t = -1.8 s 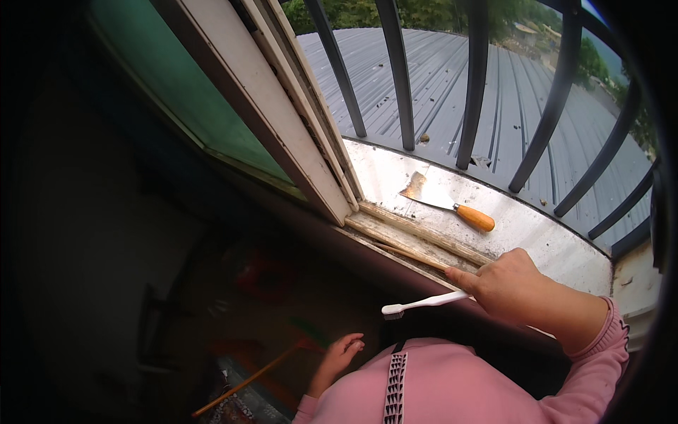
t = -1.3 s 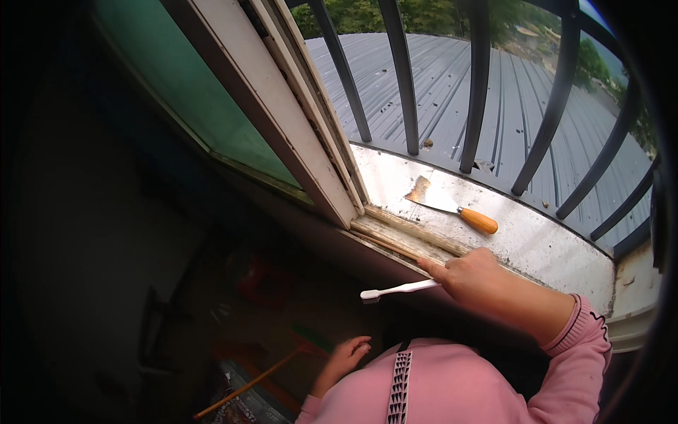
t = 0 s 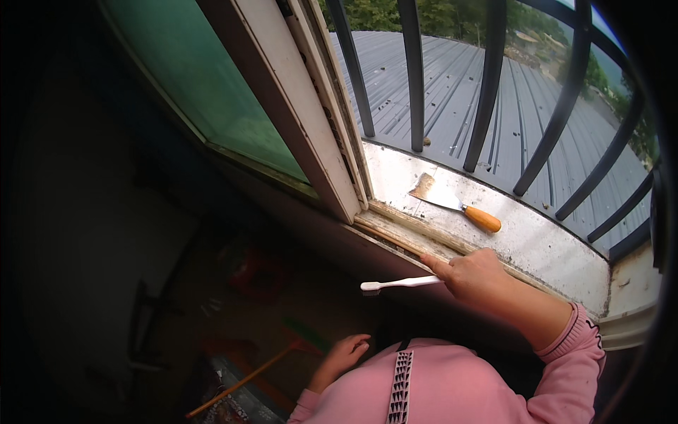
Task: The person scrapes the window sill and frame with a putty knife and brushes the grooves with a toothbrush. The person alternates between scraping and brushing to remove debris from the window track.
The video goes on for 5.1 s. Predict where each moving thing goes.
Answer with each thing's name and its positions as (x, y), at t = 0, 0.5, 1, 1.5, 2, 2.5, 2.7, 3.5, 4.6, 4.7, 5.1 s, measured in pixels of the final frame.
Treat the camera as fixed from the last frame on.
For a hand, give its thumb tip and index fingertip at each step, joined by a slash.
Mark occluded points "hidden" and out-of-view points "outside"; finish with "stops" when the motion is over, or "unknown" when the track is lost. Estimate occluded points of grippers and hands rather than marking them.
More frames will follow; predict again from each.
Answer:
white toothbrush: (417, 281) (460, 305) (463, 294) (405, 263) (394, 231) (377, 231) (419, 252) (386, 232) (508, 283) (483, 274) (493, 293)
thin wooden stick: (405, 249) (449, 266) (459, 267) (381, 299) (351, 328) (354, 329) (352, 322) (347, 329) (371, 306) (372, 306) (363, 315)
left hand: (368, 345)/(368, 336) (366, 347)/(367, 338) (377, 328)/(382, 319) (376, 305)/(378, 296) (349, 338)/(348, 331) (351, 342)/(351, 334) (351, 331)/(351, 325) (343, 339)/(344, 333) (363, 313)/(365, 306) (365, 312)/(367, 305) (354, 323)/(356, 317)
right hand: (451, 275)/(429, 255) (495, 298)/(475, 278) (502, 290)/(482, 276) (431, 277)/(428, 254) (415, 243)/(399, 233) (397, 242)/(388, 232) (436, 261)/(434, 257) (407, 246)/(402, 241) (535, 298)/(520, 286) (511, 293)/(493, 276) (517, 315)/(505, 295)

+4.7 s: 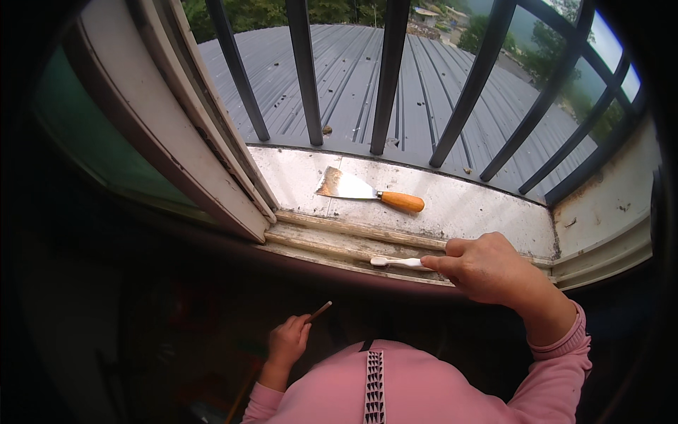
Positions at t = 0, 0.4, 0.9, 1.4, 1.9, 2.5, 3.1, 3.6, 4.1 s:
white toothbrush: (417, 262) (434, 276) (424, 268) (298, 237) (347, 259) (309, 248) (291, 246) (292, 245) (327, 251)
thin wooden stick: (314, 316) (308, 327) (308, 333) (310, 353) (314, 343) (310, 330) stops
left hand: (309, 325)/(308, 317) (303, 337)/(302, 331) (303, 342)/(302, 335) (308, 360)/(308, 354) (310, 350)/(311, 344) (304, 339)/(303, 331) stops
right hand: (455, 273)/(429, 261) (467, 291)/(447, 275) (456, 280)/(436, 266) (319, 252)/(317, 245) (378, 273)/(370, 266) (334, 261)/(320, 246) (316, 262)/(295, 247) (319, 254)/(299, 245) (358, 259)/(342, 252)

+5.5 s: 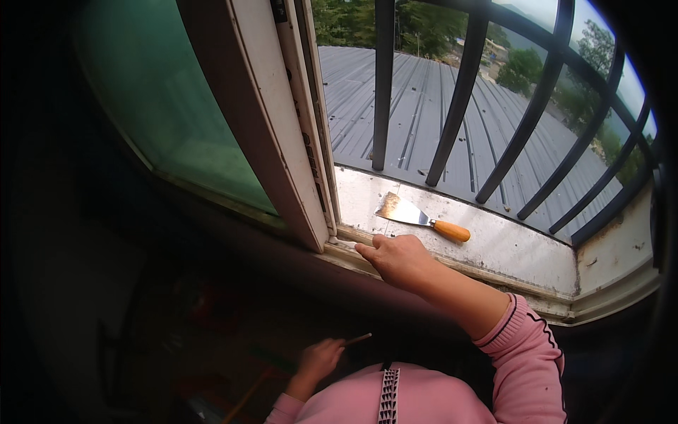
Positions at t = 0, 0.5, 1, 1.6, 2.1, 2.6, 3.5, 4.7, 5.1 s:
white toothbrush: (355, 246) (405, 257) (426, 258) (412, 252) (429, 263) (457, 278) (448, 269) (290, 345) (306, 382)
thin wooden stick: (351, 341) (340, 347) (331, 349) (332, 350) hidden hidden hidden (294, 345) hidden
putty knife with orange handle: (425, 219) (425, 219) (425, 219) (425, 219) (425, 219) (425, 219) (425, 219) (436, 210) (525, 280)
left hand: (341, 349)/(342, 342) (332, 356)/(331, 348) (326, 358)/(325, 351) (326, 360)/(324, 353) (339, 362)/(339, 355) (344, 355)/(345, 348) (348, 344)/(349, 337) (288, 356)/(282, 361) (311, 390)/(311, 395)
right hand: (377, 256)/(355, 243) (434, 262)/(414, 258) (451, 263)/(434, 260) (442, 258)/(423, 254) (458, 263)/(443, 265) (486, 286)/(465, 281) (474, 281)/(456, 271) (460, 224)/(448, 206) (539, 287)/(533, 277)

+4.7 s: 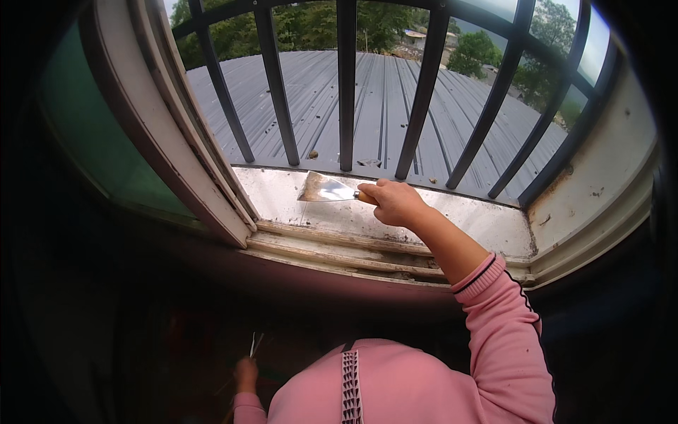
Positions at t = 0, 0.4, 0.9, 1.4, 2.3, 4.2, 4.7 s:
white toothbrush: (253, 348) (281, 384) (277, 352) (274, 355) (290, 281) (329, 375) (351, 370)
thin wooden stick: (257, 347) hidden hidden hidden (275, 298) (326, 394) (352, 385)
putty knife with orange handle: (347, 193) (452, 247) (392, 240) (512, 215) (505, 245) (495, 269) (451, 262)
left hand: (253, 358)/(249, 364) (288, 391)/(288, 396) (281, 358)/(282, 364) (276, 365)/(277, 361) (287, 300)/(284, 288) (334, 394)/(327, 386) (353, 389)/(346, 378)
right hand: (378, 203)/(364, 188) (476, 253)/(466, 243) (420, 247)/(407, 242) (529, 247)/(528, 229) (523, 273)/(518, 248) (479, 259)/(477, 252) (431, 247)/(432, 242)

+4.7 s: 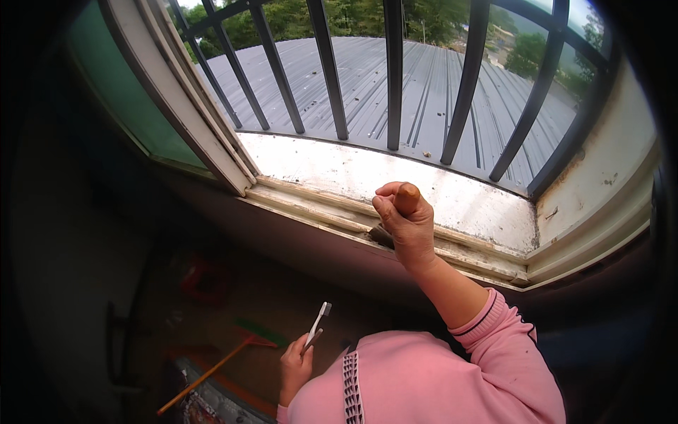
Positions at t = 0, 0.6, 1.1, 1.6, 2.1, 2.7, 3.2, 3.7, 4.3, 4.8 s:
white toothbrush: (315, 329) (314, 336) (322, 348) (331, 354) (325, 355) (320, 347) (324, 344) (321, 348) (327, 341) (328, 344)
thin wooden stick: (310, 343) (311, 350) (322, 361) (334, 367) (328, 366) (322, 359) (325, 356) (321, 364) (325, 356) (325, 360)
putty knife with orange handle: (394, 219) (369, 193) (357, 193) (320, 192) (330, 200) (355, 188) (349, 202) (331, 205) (374, 196) (346, 193)
left hand: (310, 347)/(308, 335) (311, 354)/(307, 342) (321, 367)/(315, 356) (330, 375)/(324, 364) (324, 373)/(318, 362) (319, 366)/(314, 355) (320, 364)/(315, 353) (318, 368)/(313, 356) (323, 362)/(318, 349) (325, 364)/(320, 352)
right hand: (377, 201)/(380, 197) (352, 153)/(358, 153) (337, 151)/(341, 150) (303, 178)/(298, 172) (305, 182)/(297, 183) (344, 158)/(341, 153) (334, 171)/(328, 164) (310, 193)/(304, 196) (363, 160)/(360, 156) (327, 165)/(320, 163)

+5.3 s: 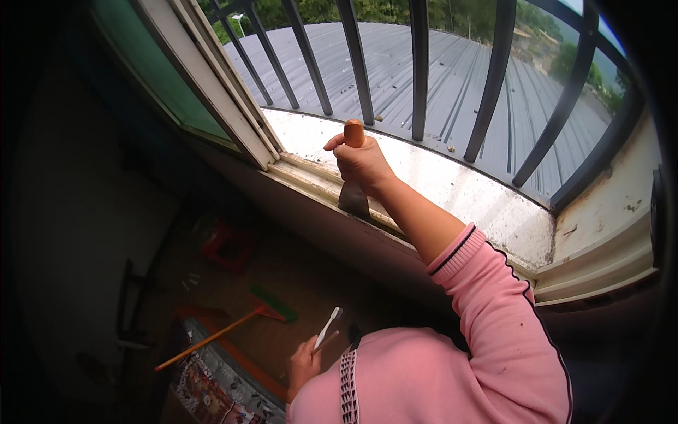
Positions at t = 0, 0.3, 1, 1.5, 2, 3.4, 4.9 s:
white toothbrush: (324, 332) (325, 329) (325, 326) (323, 331) (331, 321) (338, 320) (303, 297)
thin wooden stick: (320, 347) (323, 342) (323, 339) (322, 344) (324, 335) (331, 333) (297, 310)
putty knife with orange handle: (354, 176) (360, 186) (336, 175) (377, 202) (400, 187) (424, 200) (412, 201)
left hand: (318, 351)/(316, 338) (319, 348)/(317, 335) (318, 344)/(316, 332) (318, 349)/(315, 336) (323, 338)/(321, 325) (327, 336)/(328, 324) (295, 315)/(297, 299)
right hand: (335, 153)/(329, 148) (342, 163)/(332, 164) (317, 169)/(308, 168) (357, 187)/(350, 189) (392, 154)/(390, 150) (410, 174)/(406, 168) (391, 172)/(381, 165)

